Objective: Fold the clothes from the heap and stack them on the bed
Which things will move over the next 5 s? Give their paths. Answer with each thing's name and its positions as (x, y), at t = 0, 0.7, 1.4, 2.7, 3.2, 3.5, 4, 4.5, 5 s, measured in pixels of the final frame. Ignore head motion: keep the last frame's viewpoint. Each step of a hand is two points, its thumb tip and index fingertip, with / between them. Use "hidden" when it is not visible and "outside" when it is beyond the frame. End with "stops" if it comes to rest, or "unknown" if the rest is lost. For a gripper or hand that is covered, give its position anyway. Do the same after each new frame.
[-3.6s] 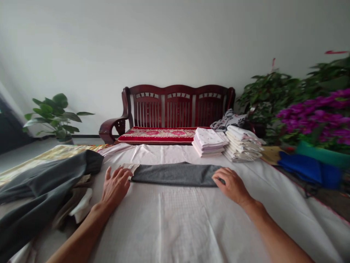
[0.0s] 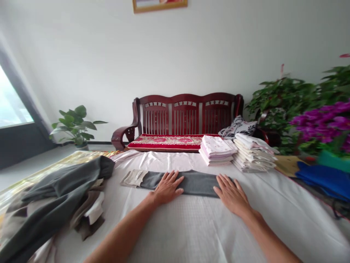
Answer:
left hand: (183, 190)/(184, 177) (134, 172)/(134, 171) (130, 175)/(130, 169) (165, 185)/(166, 175) (161, 184)/(161, 175) (161, 184)/(161, 174) (153, 178)/(155, 172) (140, 175)/(140, 170) (130, 176)/(122, 174)
right hand: (216, 188)/(215, 177) (217, 188)/(215, 178) (217, 188)/(214, 179) (191, 188)/(189, 178) (216, 190)/(215, 180) (220, 187)/(221, 179) stops

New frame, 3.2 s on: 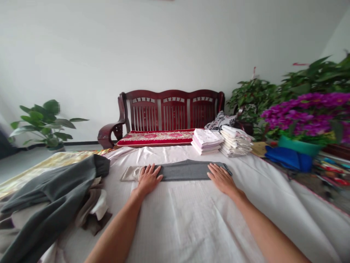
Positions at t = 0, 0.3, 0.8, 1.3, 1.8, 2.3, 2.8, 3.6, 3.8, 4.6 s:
left hand: (161, 175)/(160, 167) (161, 175)/(160, 166) (153, 171)/(154, 164) (139, 168)/(138, 164) (130, 171)/(120, 170) (127, 169)/(124, 169) (179, 171)/(184, 171) (186, 174)/(189, 170) stops
right hand: (210, 174)/(208, 166) (213, 171)/(213, 164) (213, 172)/(212, 165) (214, 172)/(213, 165) (214, 172)/(213, 166) (213, 172)/(210, 168) (197, 176)/(197, 179) (189, 161)/(183, 162) (190, 162)/(185, 163) unknown

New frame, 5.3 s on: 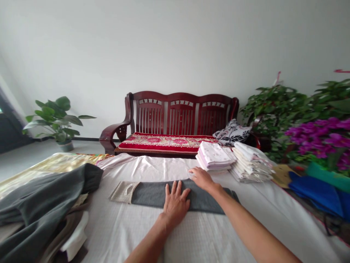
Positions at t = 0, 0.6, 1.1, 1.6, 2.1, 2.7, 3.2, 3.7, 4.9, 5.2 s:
grey trousers with cream cuffs: (178, 194) (179, 194) (177, 195) (179, 195) (180, 195) (181, 195) (180, 195) (178, 195) (196, 198) (198, 197)
left hand: (189, 200)/(190, 189) (182, 202)/(181, 187) (165, 203)/(166, 187) (129, 187)/(131, 181) (119, 190)/(115, 190) (122, 189)/(116, 192) (117, 188)/(116, 190) (118, 188)/(113, 191) (163, 191)/(165, 183) (165, 193)/(166, 188)
right hand: (194, 177)/(188, 172) (217, 191)/(218, 182) (196, 198)/(197, 184) (202, 199)/(202, 187) (202, 199)/(202, 188) (203, 199)/(202, 189) (210, 200)/(209, 190) (208, 200)/(204, 194) (190, 185)/(186, 180) (203, 183)/(200, 179)

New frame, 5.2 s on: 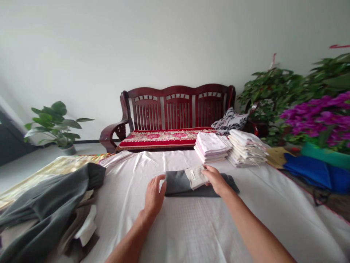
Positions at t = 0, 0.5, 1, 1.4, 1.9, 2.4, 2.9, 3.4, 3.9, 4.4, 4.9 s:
grey trousers with cream cuffs: (196, 183) (199, 183) (202, 183) (202, 183) (203, 183) (202, 184) (196, 184) (182, 187) stops
left hand: (164, 182)/(166, 178) (176, 197)/(179, 182) (176, 196)/(179, 183) (177, 196)/(179, 184) (178, 197)/(181, 185) (174, 174)/(169, 174) (168, 170)/(167, 168) (161, 177)/(162, 170) (171, 184)/(168, 172) (145, 179)/(142, 173) (151, 181)/(149, 182)
right hand: (200, 171)/(197, 168) (215, 174)/(213, 168) (222, 177)/(220, 170) (226, 178)/(224, 171) (224, 176)/(222, 167) (223, 176)/(227, 174) (216, 175)/(217, 172) (193, 172)/(191, 166) (188, 182)/(188, 172) (194, 178)/(192, 170) (170, 189)/(169, 177)

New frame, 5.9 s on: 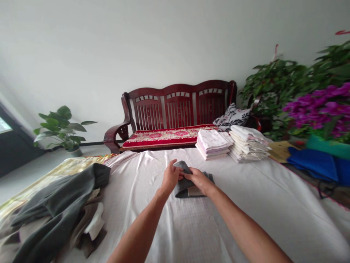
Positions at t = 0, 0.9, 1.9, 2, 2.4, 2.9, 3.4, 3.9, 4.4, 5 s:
grey trousers with cream cuffs: (191, 183) (197, 180) (193, 183) (194, 183) (196, 184) (199, 183) (212, 130) (212, 133) (213, 136) (211, 139)
left hand: (177, 167)/(176, 159) (198, 184)/(195, 172) (182, 178)/(177, 173) (182, 178)/(178, 175) (195, 178)/(193, 175) (185, 173)/(186, 169) (183, 171)/(180, 168) (184, 172)/(181, 168) (186, 172)/(183, 168) (187, 174)/(186, 172)

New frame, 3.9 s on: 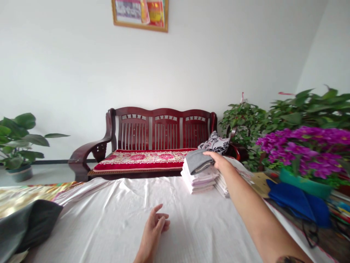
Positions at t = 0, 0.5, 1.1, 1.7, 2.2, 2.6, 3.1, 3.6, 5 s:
dark grey trousers with frilled cuffs: (22, 226) (22, 226) (22, 226) (22, 226) (22, 226) (22, 226) outside outside (126, 245)
left hand: (166, 213)/(162, 206) (168, 214)/(164, 206) (169, 216)/(168, 211) (171, 218)/(171, 216) (152, 253)/(161, 245) (93, 262)/(105, 245) (24, 242)/(12, 224) (6, 220)/(23, 200) outside/(102, 253)

